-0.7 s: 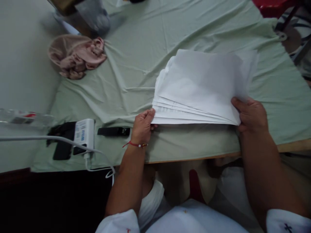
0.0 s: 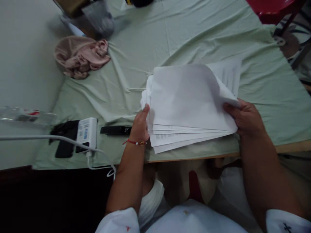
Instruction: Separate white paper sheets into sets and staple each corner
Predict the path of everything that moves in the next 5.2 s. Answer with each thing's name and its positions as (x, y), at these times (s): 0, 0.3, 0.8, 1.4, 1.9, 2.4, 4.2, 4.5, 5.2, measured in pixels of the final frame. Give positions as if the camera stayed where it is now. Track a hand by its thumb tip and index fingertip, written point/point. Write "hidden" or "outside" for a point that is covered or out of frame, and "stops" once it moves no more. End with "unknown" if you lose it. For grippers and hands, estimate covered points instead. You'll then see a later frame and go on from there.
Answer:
stack of white paper sheets: (190, 105) (194, 93) (196, 101) (196, 99) (195, 115) (194, 110) (202, 88) (200, 98) (183, 105)
left hand: (150, 103)/(155, 105) (158, 109)/(154, 102) (152, 116)/(141, 108) (162, 121)/(155, 111) (163, 124)/(159, 119) (163, 120)/(159, 117) (158, 110)/(164, 118) (174, 124)/(167, 127) (160, 135)/(152, 135)
right hand: (221, 105)/(223, 103) (225, 103)/(226, 99) (232, 107)/(245, 99) (225, 111)/(237, 108) (229, 103)/(231, 104) (221, 109)/(227, 102) (224, 109)/(230, 106) (225, 112)/(233, 111) (210, 110)/(218, 118)

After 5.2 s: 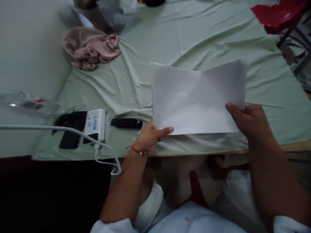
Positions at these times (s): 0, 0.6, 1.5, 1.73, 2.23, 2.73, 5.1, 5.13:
stack of white paper sheets: (198, 100) (185, 100) (183, 104) (178, 105) (176, 103) (174, 104) (218, 103) (216, 101)
left hand: (176, 128)/(165, 128) (160, 126)/(157, 127) (118, 118)/(117, 112) (125, 119)/(126, 113) (131, 120)/(129, 113) (135, 120)/(135, 115) (179, 112)/(176, 117) (179, 111)/(176, 116)
right hand: (223, 106)/(230, 115) (212, 118)/(215, 120) (200, 122)/(209, 123) (196, 121)/(201, 123) (191, 120)/(197, 121) (193, 115)/(194, 118) unknown

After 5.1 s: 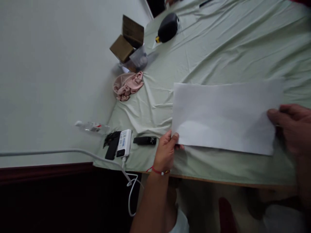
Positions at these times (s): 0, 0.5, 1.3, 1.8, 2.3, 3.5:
stack of white paper sheets: (225, 116) (231, 108) (238, 104) (239, 102) (237, 102) (233, 109)
left hand: (182, 131)/(182, 135) (187, 131)/(182, 134) (188, 126)/(182, 133) (175, 121)/(173, 124) (183, 131)/(180, 130) (180, 127)/(176, 129)

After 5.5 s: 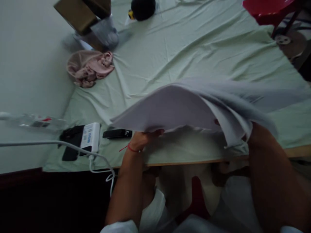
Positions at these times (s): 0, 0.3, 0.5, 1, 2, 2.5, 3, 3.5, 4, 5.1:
stack of white paper sheets: (192, 107) (192, 107) (191, 111) (189, 115) (183, 108) (177, 103) (177, 96) (164, 109) (165, 112) (162, 109)
left hand: (161, 129)/(154, 119) (162, 124)/(157, 118) (162, 126)/(160, 122) (160, 130)/(155, 127) (151, 124)/(152, 124) (137, 124)/(137, 134) (119, 127)/(119, 131) (107, 131)/(109, 127) (117, 132)/(119, 127) (120, 132)/(120, 127)

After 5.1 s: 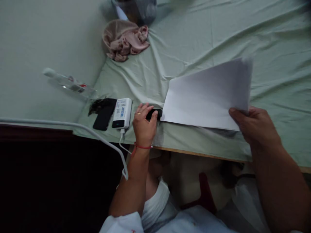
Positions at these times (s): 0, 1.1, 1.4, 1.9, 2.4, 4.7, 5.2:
stack of white paper sheets: (207, 98) (236, 106) (244, 102) (257, 98) (265, 91) (261, 96) (253, 76)
left hand: (155, 112)/(156, 108) (211, 112)/(202, 112) (217, 111)/(207, 109) (217, 108)/(209, 108) (214, 103)/(200, 112) (202, 116)/(194, 114) (203, 106)/(193, 104)
right hand: (229, 111)/(231, 117) (277, 111)/(277, 111) (281, 110)/(281, 106) (292, 107)/(291, 106) (297, 105)/(300, 104) (275, 116)/(281, 114) (285, 108)/(286, 120)

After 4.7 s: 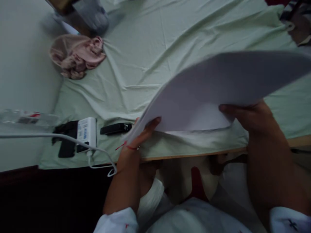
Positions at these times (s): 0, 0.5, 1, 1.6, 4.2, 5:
stack of white paper sheets: (204, 92) (188, 76) (188, 79) (183, 88) hidden (161, 105)
left hand: (161, 120)/(154, 120) (153, 113)/(152, 110) (168, 125)/(161, 127) (166, 127)/(161, 129) (111, 131)/(114, 126) (117, 134)/(125, 126)
right hand: (220, 108)/(226, 104) (220, 100)/(228, 110) (227, 96)/(235, 104) (221, 95)/(227, 102) unknown

